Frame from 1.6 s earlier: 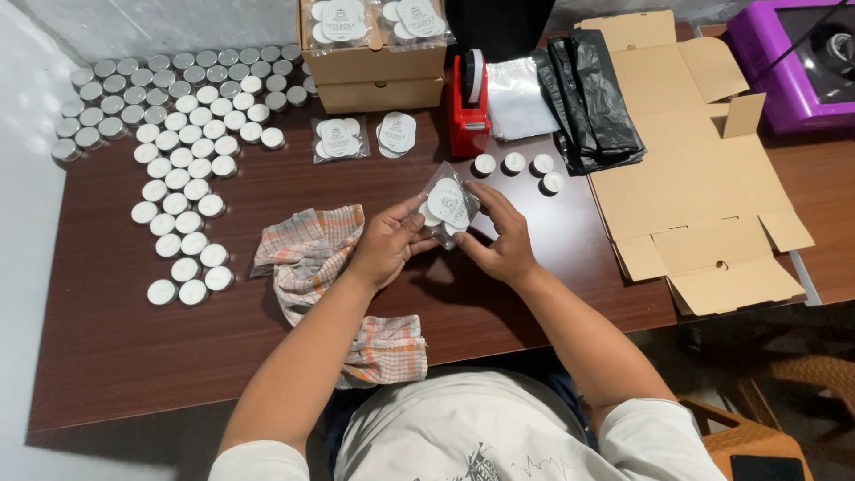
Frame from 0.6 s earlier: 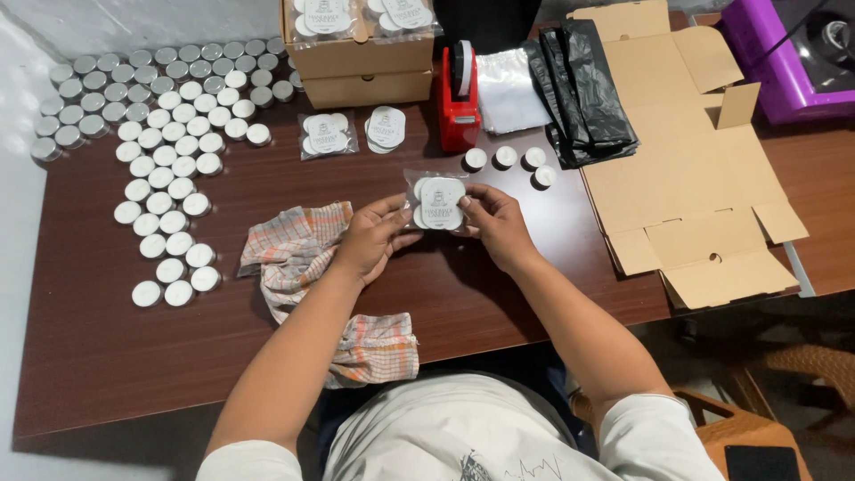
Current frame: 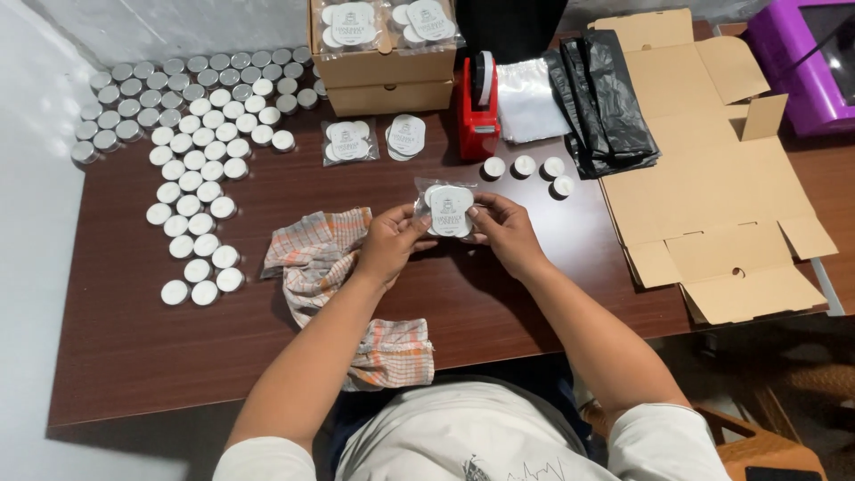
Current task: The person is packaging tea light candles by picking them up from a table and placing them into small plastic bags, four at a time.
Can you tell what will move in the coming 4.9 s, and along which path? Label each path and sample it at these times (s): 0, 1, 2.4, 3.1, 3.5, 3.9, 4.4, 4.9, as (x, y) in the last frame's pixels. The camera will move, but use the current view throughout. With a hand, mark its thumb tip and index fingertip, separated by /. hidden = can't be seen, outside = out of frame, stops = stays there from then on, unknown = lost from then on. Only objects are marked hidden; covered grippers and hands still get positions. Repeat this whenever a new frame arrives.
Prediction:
labeled clear packet of tea lights: (446, 210) (351, 132) stops
small clear plastic bag: hidden hidden (527, 106) (443, 196) (456, 199) (433, 201) (423, 215) (403, 186)
spare clear plastic bag: hidden hidden hidden hidden hidden hidden (449, 229) (506, 203)
left hand: (431, 217)/(430, 205) (336, 141)/(317, 128) (437, 230)/(437, 217) (456, 241)/(446, 212) (439, 232)/(438, 230) (434, 223)/(433, 223) (395, 197)/(393, 194) (384, 194)/(382, 197)
right hand: (471, 209)/(468, 196) (463, 223)/(458, 207) (543, 128)/(543, 123) (457, 228)/(458, 223) (460, 221)/(453, 214) (462, 220)/(453, 206) (447, 249)/(441, 219) (518, 201)/(509, 189)

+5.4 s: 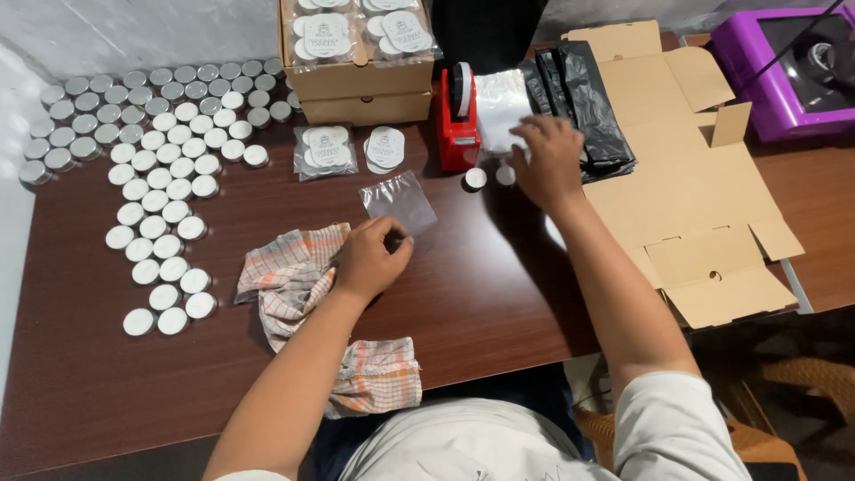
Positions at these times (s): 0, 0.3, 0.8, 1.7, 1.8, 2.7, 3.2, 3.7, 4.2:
white tea light candle: (474, 178) (474, 177) (440, 241) (437, 218) (416, 205) stops
white tea light candle: (506, 175) (506, 175) (506, 175) (506, 175) (506, 175) (453, 242) (424, 230) (410, 224) (410, 224)
white tea light candle: (535, 175) (535, 175) (535, 175) (535, 175) (535, 175) (535, 175) (535, 175) (534, 178) (509, 189)
left hand: (407, 240)/(404, 237) (409, 242)/(406, 239) (410, 245)/(408, 242) (423, 251)/(423, 247) (421, 250)/(422, 247) (412, 241)/(413, 238) (419, 247)/(422, 240) (411, 241)/(411, 239) (412, 244)/(409, 239)
right hand: (517, 150)/(510, 135) (478, 200)/(469, 179) (437, 253)/(439, 242) (440, 232)/(450, 227) (453, 222)/(459, 228) (449, 253)/(452, 234) (432, 240)/(431, 236) (527, 180)/(530, 171) (509, 205)/(515, 193)

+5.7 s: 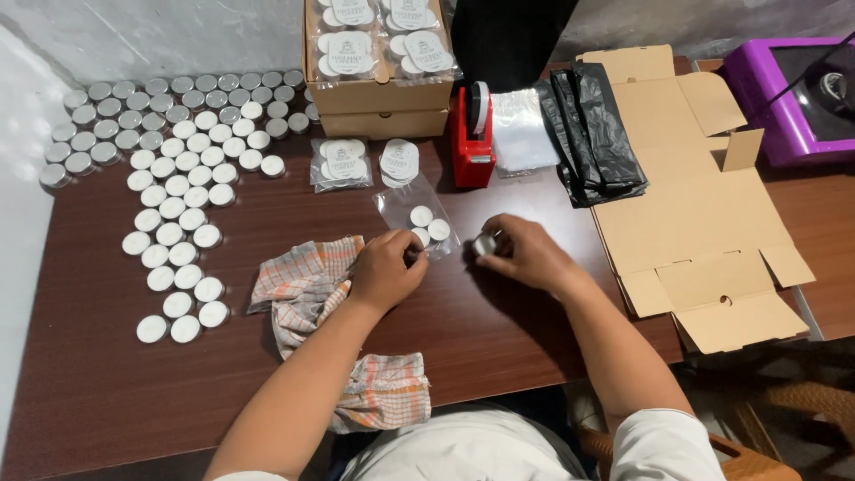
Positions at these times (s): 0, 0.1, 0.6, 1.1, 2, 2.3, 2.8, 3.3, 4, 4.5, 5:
small clear plastic bag: (417, 216) (415, 216) (413, 214) (423, 222) (430, 228) (431, 232) (433, 240) (435, 233) (432, 236) (431, 229) (430, 228)
white tea light candle: (421, 215) (421, 215) (419, 207) (428, 208) (439, 210) (441, 215) (441, 215) (441, 215) (441, 215) (439, 210) (438, 208)
white tea light candle: (419, 237) (419, 237) (410, 228) (410, 224) (416, 212) stops
white tea light candle: (485, 244) (457, 255) (428, 242) (425, 240) (422, 231) (424, 235) (424, 235) (424, 235) (424, 235) hidden hidden
white printed label card: (399, 159) (399, 159) (399, 159) (399, 159) (399, 159) (399, 159) (399, 155) (426, 176) (443, 274) (435, 239) (436, 230)
left hand: (418, 253)/(418, 253) (420, 254)/(420, 252) (431, 261)/(433, 257) (433, 272)/(432, 269) (417, 253)/(422, 250) (424, 262)/(423, 252) (425, 265)/(422, 256) (425, 266)/(421, 256) (429, 253)/(425, 250) (428, 264)/(429, 258) (425, 265)/(430, 257)
right hand: (481, 263)/(484, 232) (454, 270)/(461, 253) (444, 252)/(452, 244) (450, 245)/(454, 230) (450, 268)/(453, 253) (429, 206)/(429, 198) (399, 177)/(396, 169) (439, 174)/(438, 170) (439, 290)/(450, 294) (437, 261)/(447, 267) (446, 246)/(452, 249)

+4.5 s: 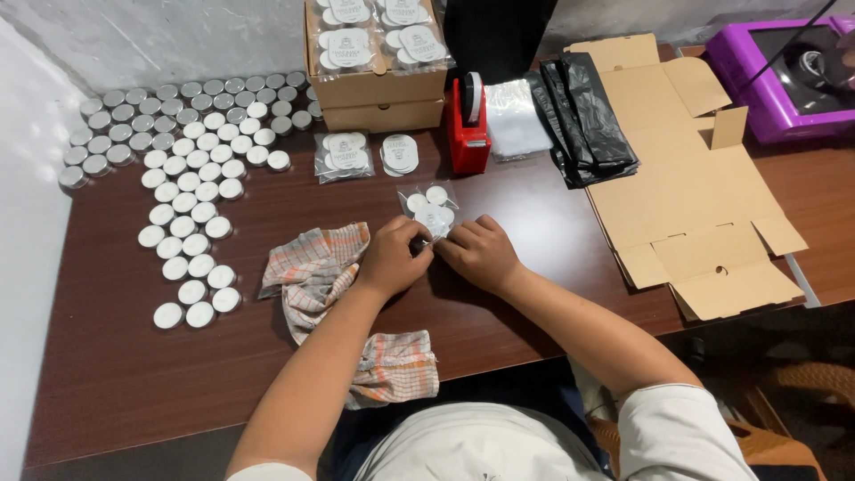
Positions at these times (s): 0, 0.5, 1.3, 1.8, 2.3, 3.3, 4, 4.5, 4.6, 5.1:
small clear plastic bag: (429, 212) (428, 212) (425, 210) (425, 209) (431, 212) (442, 217) (448, 249) (446, 256) stops
white tea light candle: (436, 195) (435, 194) (431, 191) hidden hidden hidden (460, 269) stops
white tea light candle: (415, 202) (415, 202) (411, 202) (411, 203) (412, 203) hidden (438, 270) stops
white tea light candle: (446, 214) hidden hidden hidden hidden hidden (457, 248) (454, 248) (452, 246) (448, 243)
white printed label card: (433, 220) (433, 214) (430, 205) (431, 201) (434, 202) hidden hidden hidden hidden hidden
left hand: (427, 247)/(428, 240) (424, 248)/(429, 240) (427, 250)/(429, 248) (428, 251)/(429, 247) (431, 268)/(428, 243) (426, 228)/(429, 226) (429, 232)/(420, 214) (419, 239)/(424, 223) (413, 241)/(424, 230) (405, 243)/(418, 236)
right hand: (436, 241)/(445, 247) (444, 229)/(450, 231) (449, 227)/(444, 214) (450, 224)/(441, 220) (463, 237)/(452, 214) (475, 216)/(470, 216) (470, 220)/(466, 214) (466, 233)/(463, 225) (467, 234)/(463, 227) (479, 227)/(476, 223)

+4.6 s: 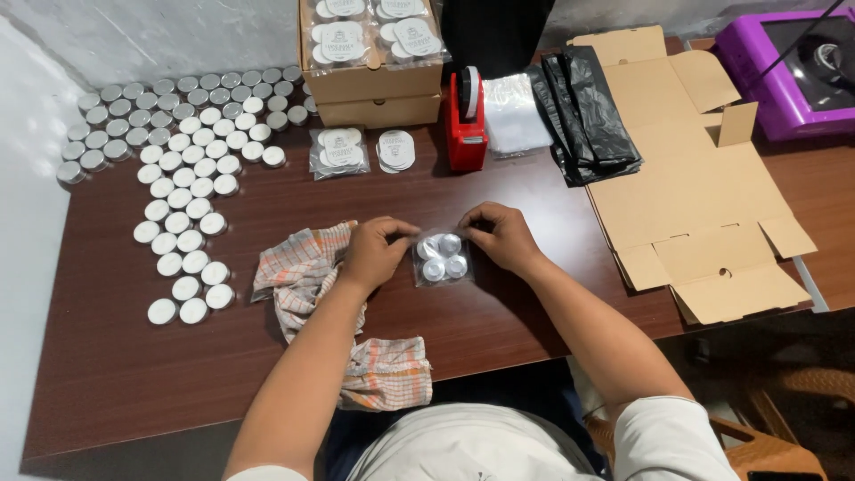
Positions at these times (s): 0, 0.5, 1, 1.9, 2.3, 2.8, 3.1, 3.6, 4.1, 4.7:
white tea light candle: (456, 267) (453, 263) (454, 266) (452, 259) (453, 257) (453, 258) (451, 254) stops
white tea light candle: (449, 244) (445, 241) (447, 245) (448, 237) (449, 237) (447, 236) (446, 234) (441, 232) stops
left hand: (408, 239)/(420, 227) (400, 240)/(414, 234) (418, 248)/(428, 225) (441, 272)/(443, 254) (442, 272)/(443, 254) (442, 272)/(440, 255) (440, 269)/(435, 256) (439, 267)/(429, 254) stops
right hand: (463, 232)/(460, 225) (476, 225)/(473, 221) (461, 234)/(454, 230) (472, 236)/(461, 237) (481, 177)/(478, 161) (469, 128)/(470, 130) (471, 129)/(471, 131) (482, 132)/(479, 140) (476, 166)/(478, 170) (455, 234)/(467, 211)

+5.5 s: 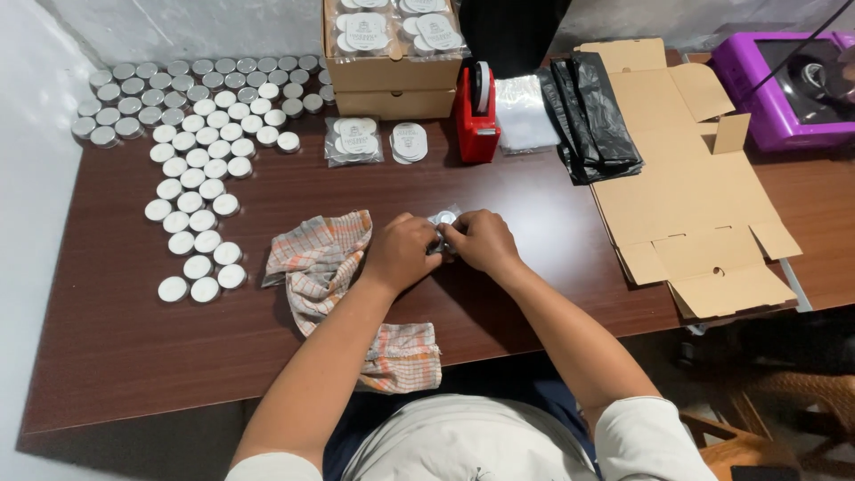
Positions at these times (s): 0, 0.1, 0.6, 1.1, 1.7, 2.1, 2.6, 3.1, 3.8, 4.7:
small clear plastic bag: (445, 228) (445, 227) (446, 228) (450, 235) (445, 236) (442, 215) (436, 211) (441, 229) (444, 218) (450, 219)
white printed label card: hidden hidden hidden hidden hidden hidden (435, 208) (441, 228) (445, 217) (450, 221)
left hand: (441, 254)/(433, 243) (442, 256)/(434, 244) (446, 256)/(434, 243) (457, 271)/(439, 227) (450, 259)/(441, 215) (450, 241)/(431, 203) (413, 202)/(441, 201) (427, 210)/(452, 223) (427, 211)/(437, 193) (428, 210)/(436, 202)
right hand: (444, 228)/(454, 237) (445, 227)/(455, 236) (445, 230)/(458, 237) (481, 251)/(492, 243) (468, 232)/(468, 222) (478, 204)/(470, 200) (433, 246)/(452, 189) (438, 256)/(448, 202) (465, 222)/(457, 211) (468, 206)/(463, 211)

